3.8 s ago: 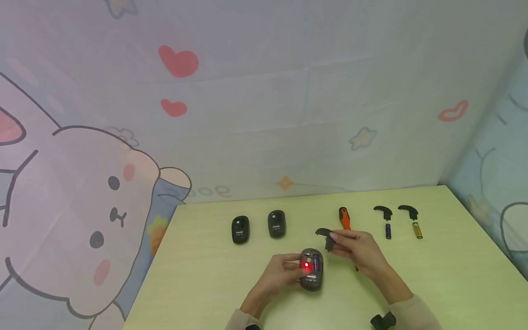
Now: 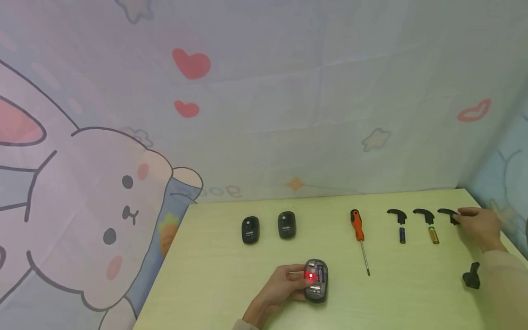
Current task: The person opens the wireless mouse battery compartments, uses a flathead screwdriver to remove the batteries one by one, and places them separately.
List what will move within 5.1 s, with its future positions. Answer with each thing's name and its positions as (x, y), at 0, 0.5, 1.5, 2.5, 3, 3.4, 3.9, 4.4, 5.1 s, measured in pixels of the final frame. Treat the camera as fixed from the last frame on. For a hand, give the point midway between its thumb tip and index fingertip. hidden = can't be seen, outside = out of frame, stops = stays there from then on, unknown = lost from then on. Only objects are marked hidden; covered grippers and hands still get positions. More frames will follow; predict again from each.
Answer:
orange and black screwdriver: (361, 237) (361, 237) (361, 237) (361, 237) (360, 237) (359, 237) (360, 235) (361, 227) (350, 225)
right hand: (446, 210) (441, 204) (374, 207) (344, 221) (347, 221) (351, 222) (351, 220) (350, 209) (343, 204)

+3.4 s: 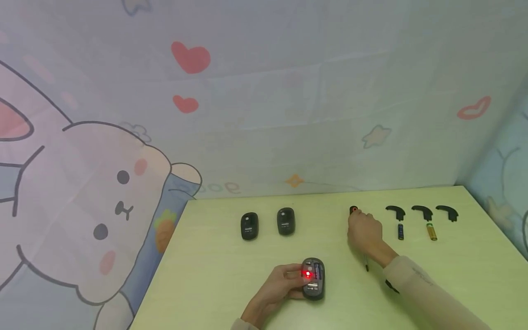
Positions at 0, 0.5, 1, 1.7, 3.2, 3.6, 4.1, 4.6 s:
orange and black screwdriver: (359, 234) (360, 232) (361, 224) (349, 221) (339, 235) (334, 237) (332, 245) (338, 240)
right hand: (350, 219) (350, 217) (349, 206) (342, 201) (336, 219) (330, 228) (324, 238) (330, 229)

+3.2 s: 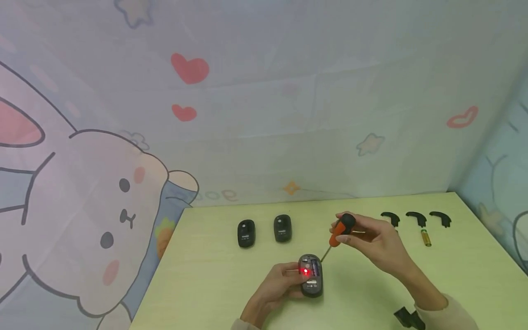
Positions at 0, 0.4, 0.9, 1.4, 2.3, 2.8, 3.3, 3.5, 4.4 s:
dark gray wireless mouse: (310, 275) (312, 276) (311, 275) (315, 281) (318, 291) (320, 291) (321, 291) (320, 290) (309, 291)
orange and black screwdriver: (334, 240) (329, 242) (327, 250) (333, 245) (336, 234) (338, 235) (338, 236) (340, 230) (357, 226)
blue AA battery: (315, 270) (317, 269) (317, 269) (320, 276) (324, 287) (326, 288) (328, 289) (326, 288) (315, 287)
left hand: (305, 265) (306, 263) (306, 265) (309, 270) (311, 278) (314, 277) (314, 277) (314, 277) (302, 277)
right hand: (332, 225) (325, 234) (319, 243) (325, 234) (328, 212) (330, 209) (332, 209) (336, 205) (353, 203)

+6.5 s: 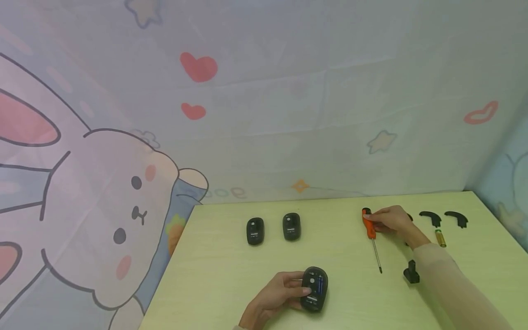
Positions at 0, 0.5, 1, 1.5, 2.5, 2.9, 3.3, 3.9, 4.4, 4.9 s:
dark gray wireless mouse: (314, 289) (314, 288) (313, 286) (314, 279) (311, 268) (312, 268) (312, 270) stops
blue AA battery: (321, 284) (321, 284) (320, 282) (321, 274) (317, 263) (317, 262) (317, 264) (318, 270) (319, 267) (320, 266)
left hand: (307, 276) (308, 275) (307, 273) (309, 267) (306, 257) (306, 256) (307, 258) stops
right hand: (360, 213) (362, 215) (365, 218) (345, 220) (312, 255) (311, 258) (311, 260) (310, 265) (311, 261) (312, 261)

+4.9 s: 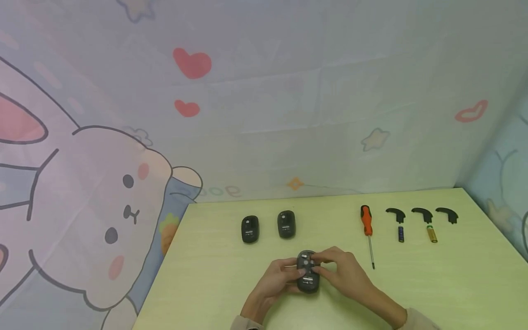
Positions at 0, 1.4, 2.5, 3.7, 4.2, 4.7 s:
blue AA battery: (314, 263) (339, 253) (413, 224) hidden (456, 230) (457, 231)
right hand: (306, 258) (334, 244) (405, 217) unknown

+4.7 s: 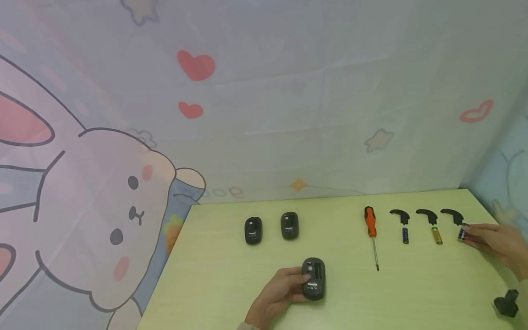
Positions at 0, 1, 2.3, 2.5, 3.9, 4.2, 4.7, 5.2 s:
dark gray wireless mouse: (314, 279) (313, 278) (318, 270) (321, 271) (331, 245) (330, 234) (331, 226) (329, 223)
left hand: (308, 266) (308, 265) (312, 258) (316, 259) (318, 240) (318, 231) (320, 224) (318, 221)
right hand: (449, 225) (452, 227) (366, 238) (347, 246) (333, 231) (332, 221) (332, 215) (331, 213)

